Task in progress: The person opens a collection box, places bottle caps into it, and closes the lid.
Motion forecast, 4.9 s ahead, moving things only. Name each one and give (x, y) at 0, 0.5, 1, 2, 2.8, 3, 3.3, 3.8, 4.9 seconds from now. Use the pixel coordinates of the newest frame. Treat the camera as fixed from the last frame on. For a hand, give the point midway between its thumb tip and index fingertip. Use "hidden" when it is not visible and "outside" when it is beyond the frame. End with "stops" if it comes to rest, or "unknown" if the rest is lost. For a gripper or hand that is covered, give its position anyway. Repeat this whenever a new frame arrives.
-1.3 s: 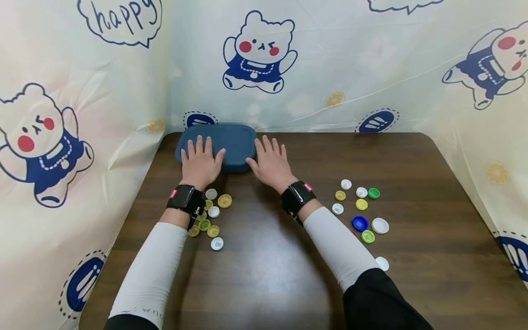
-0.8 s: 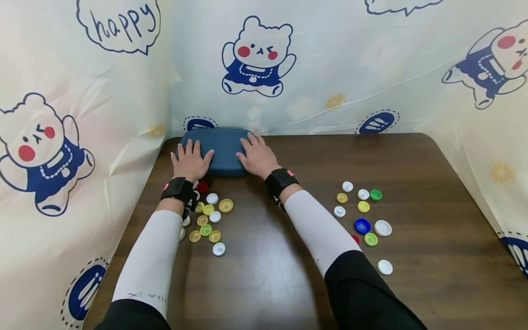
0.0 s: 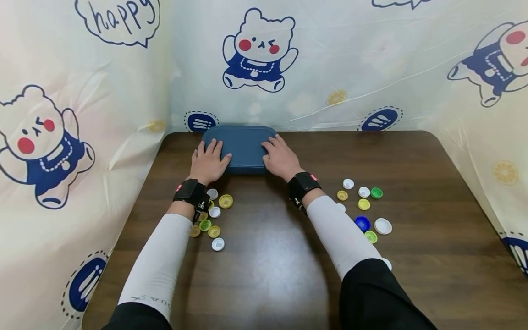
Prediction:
dark blue plastic box: (240, 160) (263, 163) (273, 169) (281, 209) (281, 220) stops
dark blue box lid: (240, 147) (263, 149) (273, 156) (281, 197) (280, 211) stops
left hand: (217, 147) (240, 152) (251, 160) (257, 206) (256, 221) (256, 221) (243, 221) (234, 229) (233, 228)
right hand: (257, 148) (281, 151) (293, 158) (305, 203) (306, 217) (307, 217) (307, 216) (249, 234) (231, 234)

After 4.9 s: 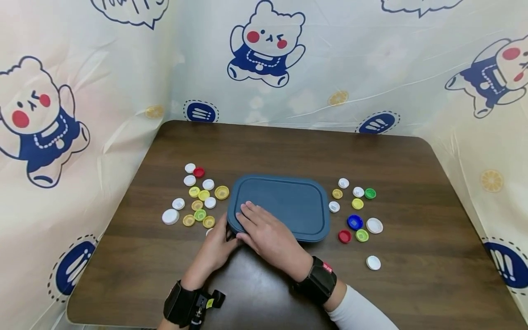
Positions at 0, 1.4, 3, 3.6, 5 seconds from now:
dark blue box lid: (280, 207) (354, 168) hidden (378, 155) (376, 154)
right hand: (230, 226) (376, 154) unknown

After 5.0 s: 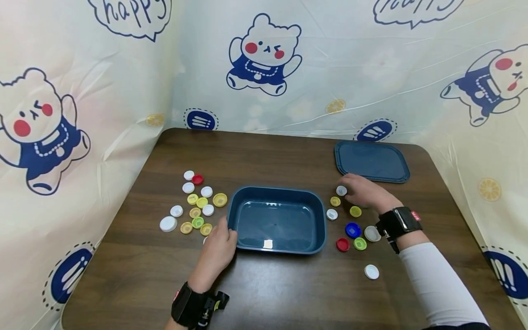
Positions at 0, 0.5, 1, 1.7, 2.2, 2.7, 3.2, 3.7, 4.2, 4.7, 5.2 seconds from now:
white bottle cap: (341, 191) (341, 191) (339, 186) (315, 196) (311, 202) (301, 215) stops
right hand: (334, 192) (332, 194) (328, 190) (306, 199) (300, 206) (302, 205) (320, 194) (328, 199) (326, 203) (328, 201) (316, 203)

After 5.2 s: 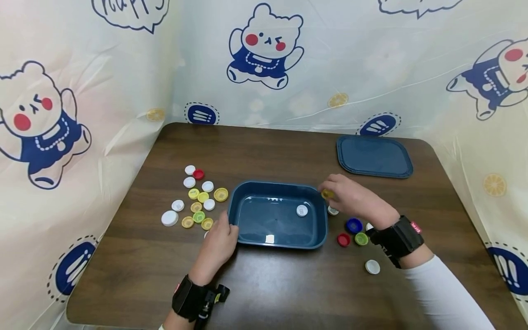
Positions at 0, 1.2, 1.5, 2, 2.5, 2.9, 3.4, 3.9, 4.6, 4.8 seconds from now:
gold bottle cap: (328, 193) (303, 224) stops
green bottle cap: (370, 196) (370, 196) (370, 196) (370, 196) (370, 196) (370, 196) (371, 196) (359, 191) (311, 223) (307, 231)
right hand: (317, 198) (296, 221) (298, 215) (316, 206) (352, 197) (360, 197) (360, 199) (347, 195) (301, 226) (296, 235)

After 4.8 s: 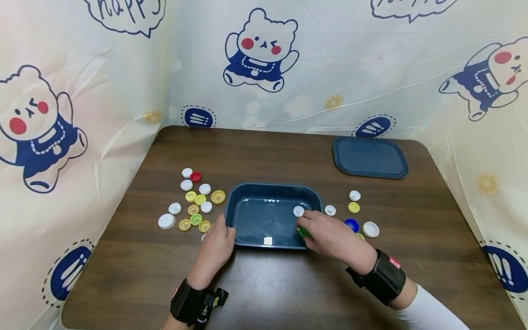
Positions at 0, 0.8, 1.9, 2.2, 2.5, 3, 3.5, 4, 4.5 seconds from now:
white bottle cap: (330, 210) (330, 210) (330, 210) (329, 211) (329, 211) (331, 202) (311, 209) (290, 224) (285, 231)
right hand: (293, 236) (294, 234) (318, 210) (318, 211) (320, 211) (319, 206) (300, 212) (278, 227) (277, 234)

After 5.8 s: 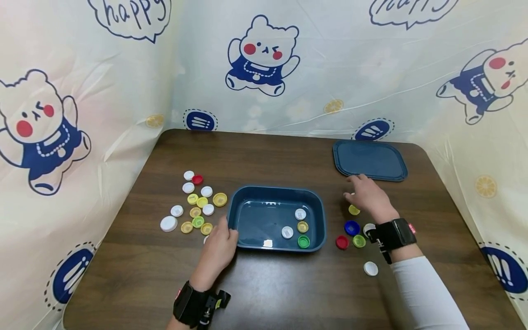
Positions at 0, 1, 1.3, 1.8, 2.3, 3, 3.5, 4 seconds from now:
white bottle cap: hidden (353, 194) (344, 189) (310, 200) (290, 211) stops
right hand: (338, 189) (343, 194) (333, 190) (296, 202) (277, 216) (296, 198) (338, 198) (340, 207)

